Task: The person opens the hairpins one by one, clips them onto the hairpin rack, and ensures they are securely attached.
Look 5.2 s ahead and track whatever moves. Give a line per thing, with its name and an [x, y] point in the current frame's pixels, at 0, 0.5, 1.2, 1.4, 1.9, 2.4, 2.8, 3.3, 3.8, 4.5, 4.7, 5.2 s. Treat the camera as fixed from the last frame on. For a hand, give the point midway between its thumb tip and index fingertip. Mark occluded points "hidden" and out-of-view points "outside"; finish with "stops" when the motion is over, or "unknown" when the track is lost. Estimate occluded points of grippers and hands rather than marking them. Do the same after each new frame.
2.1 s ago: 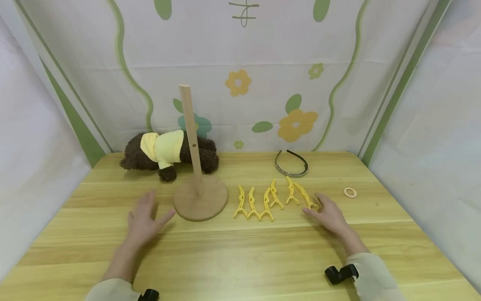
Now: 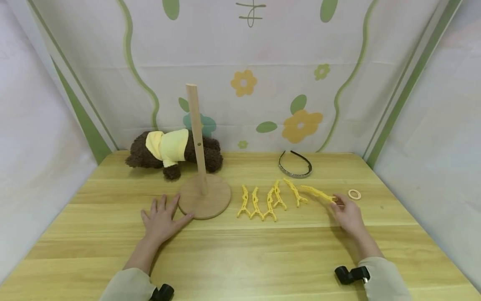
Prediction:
yellow hair clip: [318, 194] [302, 188] [254, 181] [239, 181] [217, 182] [209, 185] stops
right hand: [334, 200] [318, 193] [266, 184] [252, 184] [227, 184] [220, 186] [218, 188] [219, 185] [253, 182] [301, 194] [302, 199] [301, 201]

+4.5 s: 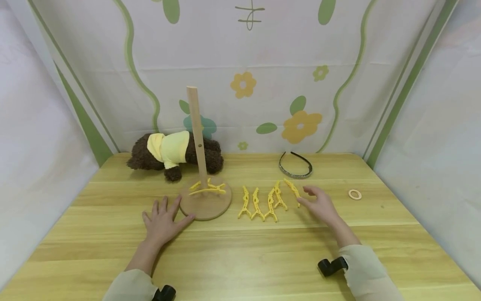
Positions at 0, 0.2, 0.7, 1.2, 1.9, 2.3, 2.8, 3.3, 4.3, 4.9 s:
yellow hair clip: [295, 191] [295, 191] [295, 192] [296, 192] [294, 187] [283, 180] [250, 176] [227, 176] [207, 179] [206, 180]
right hand: [301, 194] [302, 199] [301, 201] [305, 202] [308, 194] [295, 184] [263, 180] [241, 180] [219, 179] [219, 179]

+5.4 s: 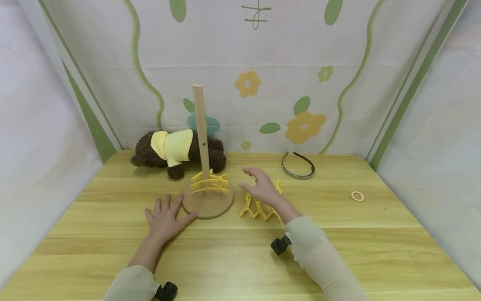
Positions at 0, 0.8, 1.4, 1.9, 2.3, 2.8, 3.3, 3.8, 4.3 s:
yellow hair clip: [279, 188] [279, 188] [282, 195] [284, 195] [284, 195] [284, 194] [291, 190] [283, 181] [261, 175]
right hand: [240, 177] [288, 199] [292, 206] [292, 203] [291, 204] [295, 203] [301, 196] [296, 186] [274, 177]

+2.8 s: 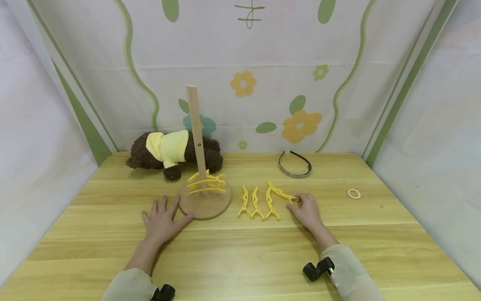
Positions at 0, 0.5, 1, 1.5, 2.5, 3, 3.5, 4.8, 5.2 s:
yellow hair clip: [281, 193] [287, 189] [279, 180] [257, 174] [213, 168] [203, 170] stops
right hand: [292, 202] [298, 194] [293, 185] [270, 176] [229, 168] [218, 169] [217, 169] [271, 188] [274, 199]

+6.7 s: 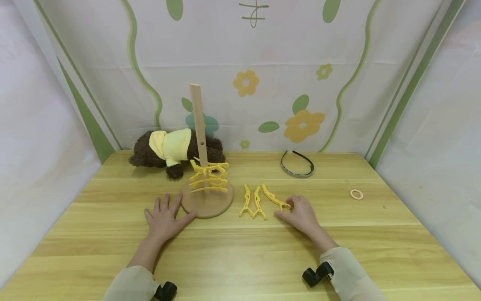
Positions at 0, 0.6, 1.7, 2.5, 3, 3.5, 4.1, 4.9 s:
yellow hair clip: [274, 199] [274, 197] [288, 187] [260, 157] [237, 157] [215, 157] [205, 154] [208, 154]
right hand: [281, 209] [287, 206] [302, 190] [276, 160] [254, 157] [231, 156] [220, 154] [229, 152]

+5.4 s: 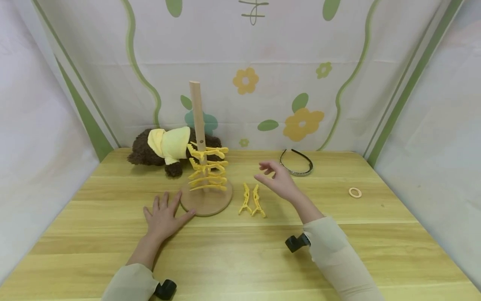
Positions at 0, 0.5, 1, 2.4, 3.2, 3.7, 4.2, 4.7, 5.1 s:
yellow hair clip: [256, 201] [256, 201] [257, 201] [261, 195] [264, 193] [265, 192] [266, 185] [268, 168] [244, 148]
right hand: [257, 170] [262, 192] [259, 208] [268, 205] [273, 202] [278, 196] [282, 189] [286, 171] [263, 152]

